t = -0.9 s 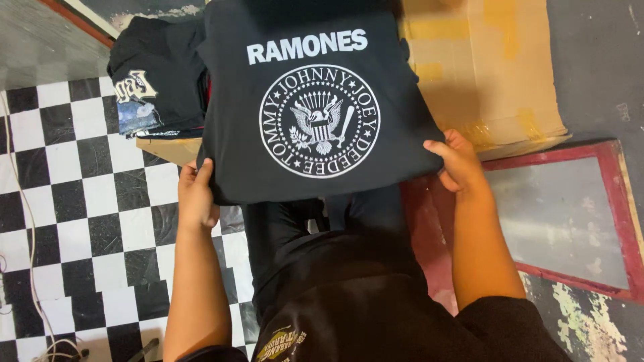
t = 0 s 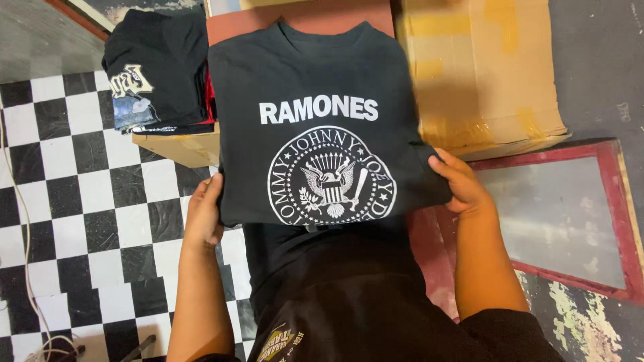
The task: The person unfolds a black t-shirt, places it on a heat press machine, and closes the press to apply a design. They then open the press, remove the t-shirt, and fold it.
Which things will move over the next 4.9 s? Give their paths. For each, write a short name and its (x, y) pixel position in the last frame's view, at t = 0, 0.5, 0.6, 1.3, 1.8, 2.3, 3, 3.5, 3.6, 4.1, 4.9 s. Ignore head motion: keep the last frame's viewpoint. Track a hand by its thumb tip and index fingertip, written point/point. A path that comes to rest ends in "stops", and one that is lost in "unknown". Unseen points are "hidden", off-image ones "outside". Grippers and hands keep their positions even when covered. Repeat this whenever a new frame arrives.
black Ramones t-shirt: (320, 131) (322, 135) (322, 132) (327, 165) (322, 171) (319, 141) (326, 137) (326, 133) (330, 134) (340, 158) (305, 221)
left hand: (214, 176)/(223, 179) (208, 179)/(207, 190) (205, 174)/(200, 184) (129, 173)/(109, 160) (151, 184)/(142, 172) (161, 128)/(151, 129) (317, 147)/(315, 136) (312, 148)/(318, 129) (307, 137)/(319, 119) (313, 110)/(330, 103) (189, 206)/(169, 198)
right hand: (432, 159)/(417, 149) (430, 158)/(429, 138) (443, 149)/(449, 132) (511, 121)/(524, 111) (496, 146)/(499, 131) (494, 83)/(498, 80) (335, 145)/(334, 132) (327, 158)/(333, 135) (334, 159)/(337, 145) (366, 210)/(366, 203) (410, 156)/(410, 143)

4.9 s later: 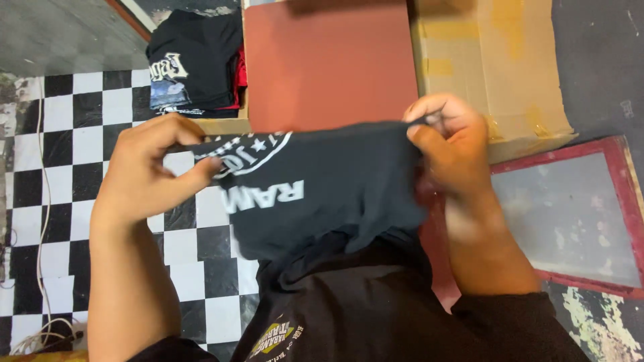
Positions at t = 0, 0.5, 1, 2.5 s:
black Ramones t-shirt: (317, 186) (311, 170) (320, 12) (161, 151)
left hand: (215, 163)/(198, 153) (236, 146)/(219, 145) unknown
right hand: (415, 135)/(416, 122) (407, 121)/(404, 112) outside (247, 110)/(240, 98)

